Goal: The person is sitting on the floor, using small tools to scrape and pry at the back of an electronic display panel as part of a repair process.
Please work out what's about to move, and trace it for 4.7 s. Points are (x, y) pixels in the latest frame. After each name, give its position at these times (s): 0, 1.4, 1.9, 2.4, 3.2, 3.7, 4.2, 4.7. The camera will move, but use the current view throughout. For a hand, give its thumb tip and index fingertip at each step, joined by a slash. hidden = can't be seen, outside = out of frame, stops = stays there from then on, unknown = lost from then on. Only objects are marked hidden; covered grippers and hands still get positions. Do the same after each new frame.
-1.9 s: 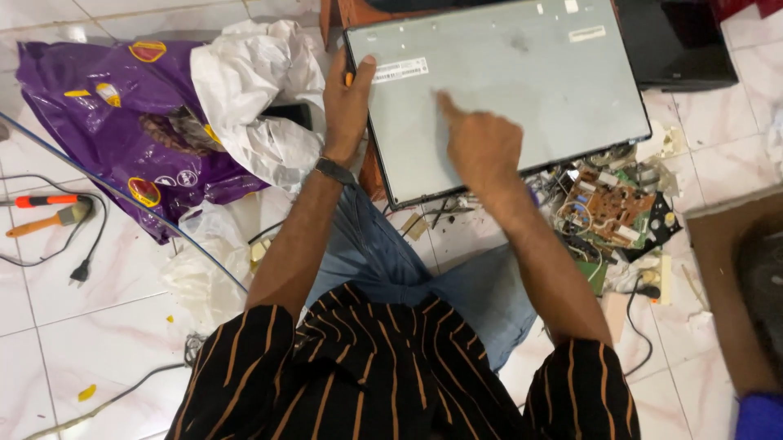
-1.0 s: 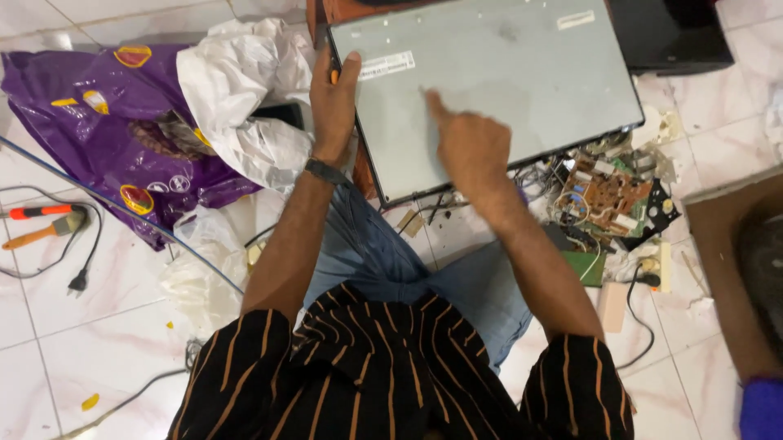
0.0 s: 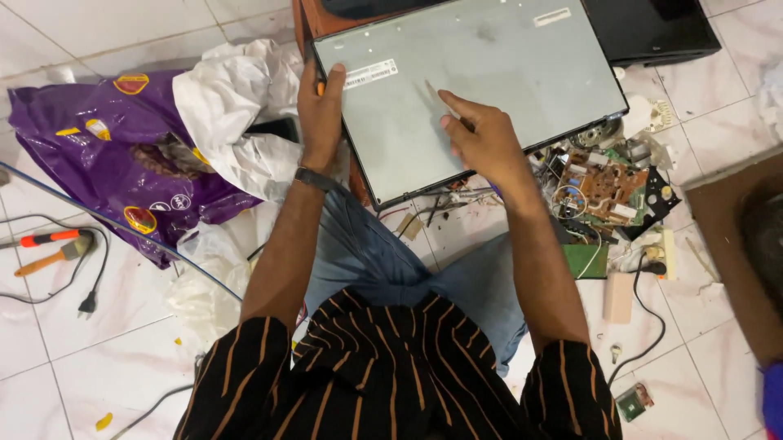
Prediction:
small orange-handled brush: (321, 88) (386, 70) (425, 169) (419, 146) (402, 109) (402, 117) (412, 139) (399, 40)
purple-handled scraping knife: (471, 132) (493, 152) (488, 149) (491, 153) stops
left hand: (340, 73)/(332, 54) (411, 61)/(421, 57) (458, 179)/(471, 174) (443, 139)/(425, 140) (423, 110)/(409, 109) (421, 118)/(410, 121) (422, 128)/(418, 126) (437, 44)/(428, 43)
right hand: (445, 126)/(442, 97) (477, 112)/(467, 95) (480, 109)/(471, 91) (481, 112)/(473, 96) stops

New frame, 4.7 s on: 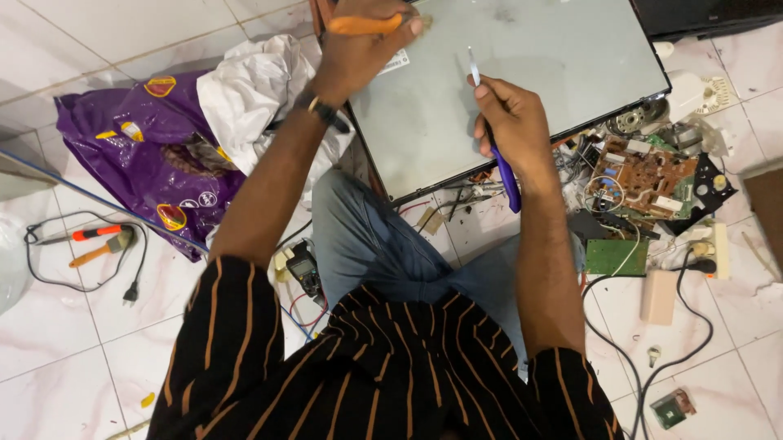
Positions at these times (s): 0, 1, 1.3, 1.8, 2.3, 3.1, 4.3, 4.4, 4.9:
small orange-handled brush: (379, 26) (377, 44) (380, 42) (376, 40) (380, 39) (381, 33) stops
purple-handled scraping knife: (493, 139) (495, 173) (495, 183) (491, 178) (495, 176) (487, 178) (481, 179) (494, 165) (492, 174)
left hand: (418, 27)/(413, 26) (405, 35)/(389, 37) (407, 32)/(391, 37) (403, 30)/(392, 32) (405, 29)/(391, 35) (402, 28)/(395, 23) (400, 29)/(396, 16) (400, 28)/(395, 20) (400, 24)/(389, 24)
right hand: (477, 96)/(467, 81) (457, 145)/(441, 125) (460, 152)/(447, 124) (457, 154)/(443, 123) (457, 150)/(447, 120) (450, 152)/(438, 123) (444, 150)/(435, 120) (459, 145)/(447, 109) (455, 152)/(440, 122)

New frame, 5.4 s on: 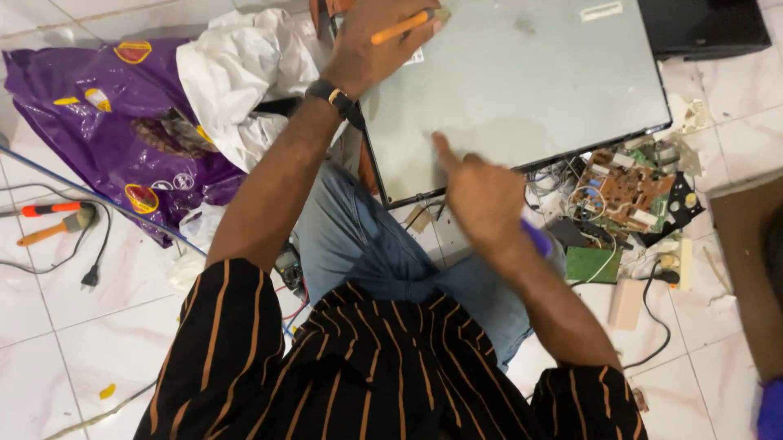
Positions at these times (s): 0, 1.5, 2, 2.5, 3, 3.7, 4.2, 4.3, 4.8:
small orange-handled brush: (410, 24) (410, 23) (409, 25) (414, 28) (416, 145) (428, 232) (384, 52) (380, 50) (374, 59)
purple-handled scraping knife: (489, 193) (508, 179) (506, 178) (496, 165) (510, 164) (506, 160) (520, 168) (546, 160) (556, 104)
left hand: (437, 23)/(430, 11) (438, 23)/(426, 17) (436, 25)/(435, 5) (442, 26)/(442, 6) (448, 135)/(455, 108) (455, 218)/(460, 196) (422, 39)/(421, 18) (421, 41)/(420, 23) (415, 50)/(414, 31)
right hand: (460, 160)/(450, 126) (473, 154)/(465, 117) (470, 158)/(456, 120) (483, 145)/(488, 120) (502, 145)/(508, 122) (498, 140)/(501, 120) (504, 137)/(510, 111) (525, 124)/(531, 96) (542, 64)/(542, 34)

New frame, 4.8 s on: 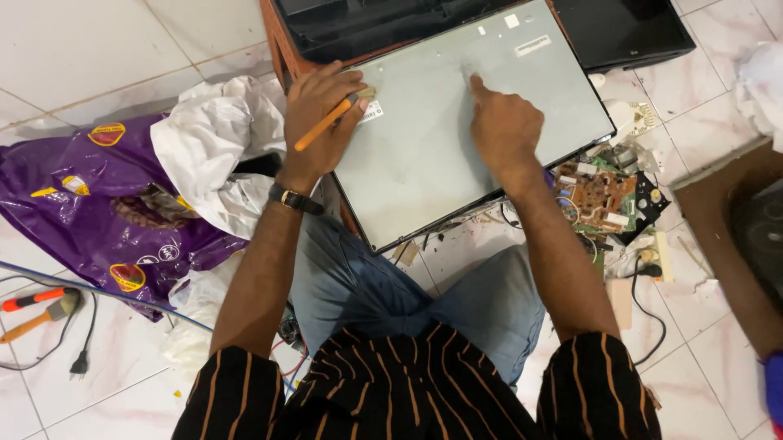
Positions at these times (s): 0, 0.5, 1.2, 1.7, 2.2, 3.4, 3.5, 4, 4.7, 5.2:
purple-handled scraping knife: (508, 128) (505, 128) (549, 114) (553, 112) (541, 121) (493, 116) (487, 116) (479, 121) (470, 115) (527, 102)
right hand: (488, 96)/(483, 71) (483, 97)/(481, 68) (522, 87)/(518, 61) (531, 85)/(526, 59) (523, 84)/(521, 63) (475, 97)/(461, 65) (464, 94)/(450, 67) (459, 98)/(445, 67) (442, 99)/(429, 70) (506, 80)/(494, 57)

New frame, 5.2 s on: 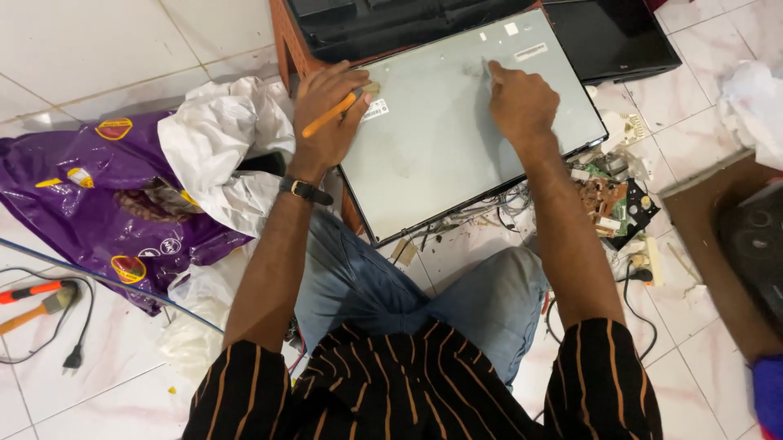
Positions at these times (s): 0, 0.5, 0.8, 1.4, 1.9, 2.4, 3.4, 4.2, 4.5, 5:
purple-handled scraping knife: (522, 108) (503, 105) (503, 107) (486, 122) (481, 118) (503, 113) (491, 125) (480, 130) (476, 128) (492, 122)
right hand: (503, 86)/(491, 64) (485, 91)/(472, 63) (480, 89)/(469, 64) (463, 95)/(452, 72) (458, 99)/(445, 74) (482, 96)/(467, 68) (475, 101)/(459, 74) (463, 106)/(443, 76) (455, 107)/(439, 78) (471, 99)/(457, 71)

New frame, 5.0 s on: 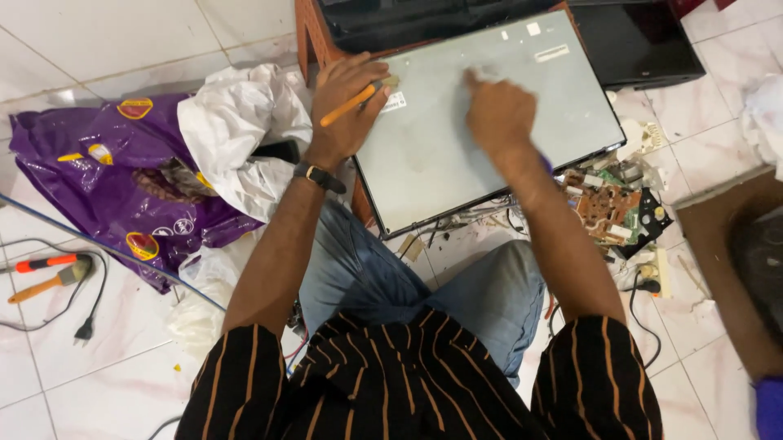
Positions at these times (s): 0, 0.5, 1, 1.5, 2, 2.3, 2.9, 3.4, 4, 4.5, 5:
small orange-handled brush: (358, 99) (361, 101) (361, 98) (359, 103) (358, 101) (357, 101) (358, 100) (389, 115) (438, 193) (420, 206) (363, 127)
purple-handled scraping knife: (507, 120) (502, 116) (490, 110) (466, 127) (456, 134) (470, 121) (501, 162) (542, 137) (546, 136) (539, 138) (539, 138)
left hand: (389, 94)/(387, 77) (392, 95)/(391, 78) (390, 95)/(390, 80) (390, 93)/(389, 79) (389, 93)/(388, 78) (387, 92)/(387, 77) (387, 93)/(387, 77) (401, 98)/(399, 88) (439, 168)/(433, 168) (437, 188)/(435, 177) (397, 116)/(398, 101)
right hand: (488, 95)/(474, 67) (480, 97)/(464, 66) (466, 95)/(449, 64) (443, 107)/(421, 77) (434, 114)/(417, 80) (448, 103)/(432, 70) (481, 150)/(481, 126) (522, 126)/(520, 115) (530, 118)/(523, 116) (525, 121)/(520, 117) (523, 122)/(510, 123)

